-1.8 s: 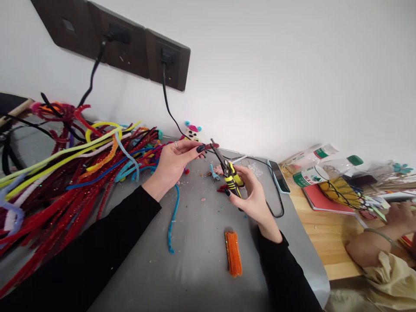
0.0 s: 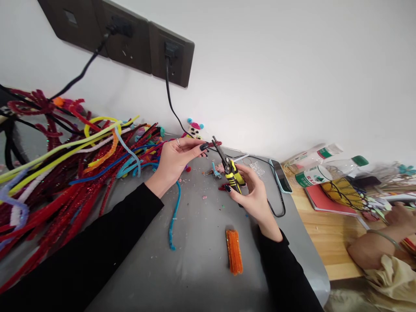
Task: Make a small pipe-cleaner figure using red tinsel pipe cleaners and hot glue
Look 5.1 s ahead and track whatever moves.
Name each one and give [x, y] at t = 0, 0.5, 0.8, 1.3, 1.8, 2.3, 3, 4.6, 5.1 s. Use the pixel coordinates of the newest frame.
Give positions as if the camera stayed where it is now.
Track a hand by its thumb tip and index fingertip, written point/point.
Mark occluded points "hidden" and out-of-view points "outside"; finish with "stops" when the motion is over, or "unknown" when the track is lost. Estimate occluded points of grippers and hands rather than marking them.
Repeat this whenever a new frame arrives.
yellow and black wire cutters: [231, 172] [232, 171] [232, 171] [231, 170] [232, 170] [231, 168] [228, 169] [230, 171] [233, 192]
short red tinsel pipe cleaner: [211, 144] [211, 145] [211, 144] [211, 144] [211, 144] [211, 144] [205, 143] [208, 143] [203, 167]
turquoise pipe cleaner: [175, 214] [175, 214] [175, 214] [175, 214] [175, 214] [175, 214] [168, 188] [97, 163] [97, 163]
left hand: [210, 146]/[204, 144] [210, 147]/[204, 144] [208, 146]/[205, 144] [210, 146]/[205, 144] [209, 147]/[204, 143] [211, 149]/[203, 143] [165, 195]/[163, 202] outside/[274, 273] [191, 160]/[192, 166]
right hand: [228, 187]/[233, 167] [228, 188]/[232, 166] [229, 188]/[233, 166] [229, 187]/[233, 166] [229, 186]/[233, 165] [228, 186]/[233, 166] [227, 187]/[231, 167] [229, 191]/[231, 170] [235, 211]/[235, 188]

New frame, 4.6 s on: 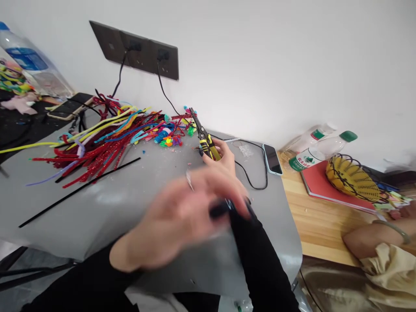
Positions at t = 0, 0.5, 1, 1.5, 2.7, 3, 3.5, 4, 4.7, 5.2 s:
yellow and black wire cutters: [205, 142] [208, 159] [211, 158] [210, 159] [210, 160] [198, 171] [174, 179] stops
short red tinsel pipe cleaner: [184, 116] [183, 137] [189, 137] [187, 137] [184, 135] [166, 118] [182, 137] [184, 139] [194, 152] [193, 153]
orange pipe cleaner bundle: [202, 203] [202, 203] [202, 203] [202, 203] [202, 203] [202, 203] [202, 203] [203, 200] [204, 171] [204, 171]
left hand: [206, 215]/[212, 200] [169, 126]/[177, 137] [178, 139]/[185, 138] [177, 137]/[184, 138] [175, 136]/[180, 134] [162, 124]/[164, 122] [176, 138]/[179, 137] [176, 142]/[180, 139] [187, 151]/[193, 152] [189, 152]/[195, 153]
right hand: [202, 155]/[208, 142] [206, 172]/[210, 156] [208, 170]/[213, 156] [206, 172]/[212, 156] [206, 172]/[211, 155] [205, 184]/[201, 163] [186, 187]/[177, 167] [204, 203]/[204, 200] [204, 157]/[202, 147] [202, 156]/[199, 158]

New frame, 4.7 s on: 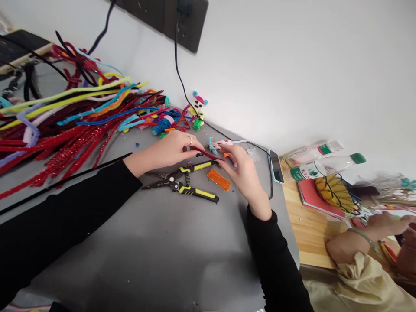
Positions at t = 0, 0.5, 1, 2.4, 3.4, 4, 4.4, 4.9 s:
right hand: [218, 161]/[217, 149] [218, 161]/[212, 161] [215, 164]/[211, 166] [218, 163]/[212, 163] [232, 152]/[230, 161] [237, 152]/[230, 146] [236, 153]/[226, 144] [232, 152]/[224, 150]

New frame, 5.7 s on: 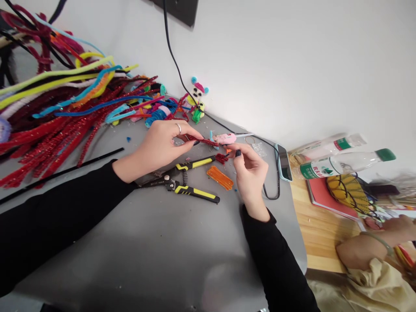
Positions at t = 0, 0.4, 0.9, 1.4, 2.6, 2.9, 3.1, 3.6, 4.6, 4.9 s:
short red tinsel pipe cleaner: [207, 141] [207, 141] [208, 142] [210, 146] [209, 153] [208, 153] [209, 155] [203, 150] [208, 156] [207, 152]
left hand: [194, 139]/[203, 142] [193, 139]/[203, 141] [194, 140]/[203, 143] [199, 144]/[207, 146] [201, 149]/[202, 151] [201, 145]/[203, 154] [199, 145]/[203, 153] [198, 147]/[207, 148] [198, 149]/[205, 154] [200, 150]/[205, 152]
right hand: [235, 152]/[227, 149] [236, 153]/[226, 146] [235, 147]/[229, 157] [226, 152]/[223, 148] [218, 156]/[212, 159] [217, 156]/[213, 165] [216, 157]/[211, 162] [217, 158]/[213, 160] [220, 157]/[214, 162] [223, 156]/[217, 160]

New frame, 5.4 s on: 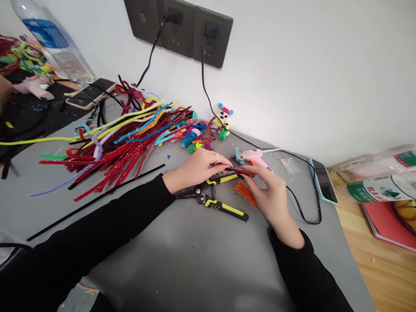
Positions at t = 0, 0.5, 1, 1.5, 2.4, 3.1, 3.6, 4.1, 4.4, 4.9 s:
short red tinsel pipe cleaner: [235, 170] [236, 172] [235, 172] [235, 172] [238, 172] [242, 171] [237, 173] [227, 157] [222, 158] [220, 161]
left hand: [225, 165]/[232, 168] [227, 167]/[233, 169] [229, 169]/[233, 172] [230, 170]/[233, 171] [231, 171]/[238, 171] [232, 175]/[245, 165] [235, 176]/[236, 181] [221, 155]/[223, 153] [218, 154]/[220, 155] [220, 157]/[216, 159]
right hand: [244, 174]/[238, 172] [250, 173]/[242, 175] [243, 175]/[236, 175] [241, 175]/[236, 176] [243, 174]/[245, 183] [247, 171]/[246, 176] [238, 175]/[233, 167] [259, 166]/[264, 163] [252, 167]/[260, 168] [254, 169]/[263, 161]

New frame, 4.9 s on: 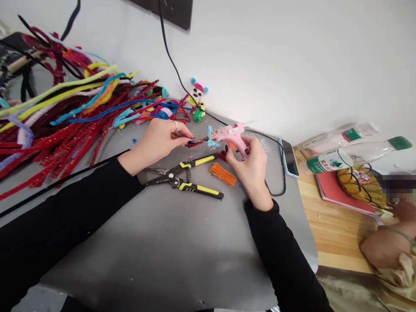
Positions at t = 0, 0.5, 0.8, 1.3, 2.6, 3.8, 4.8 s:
short red tinsel pipe cleaner: [194, 143] [194, 147] [193, 148] [193, 148] [194, 148] [196, 149] [204, 138]
pink hot glue gun: [231, 135] [226, 137] [225, 138] [225, 138] [229, 137] [233, 137] [237, 143]

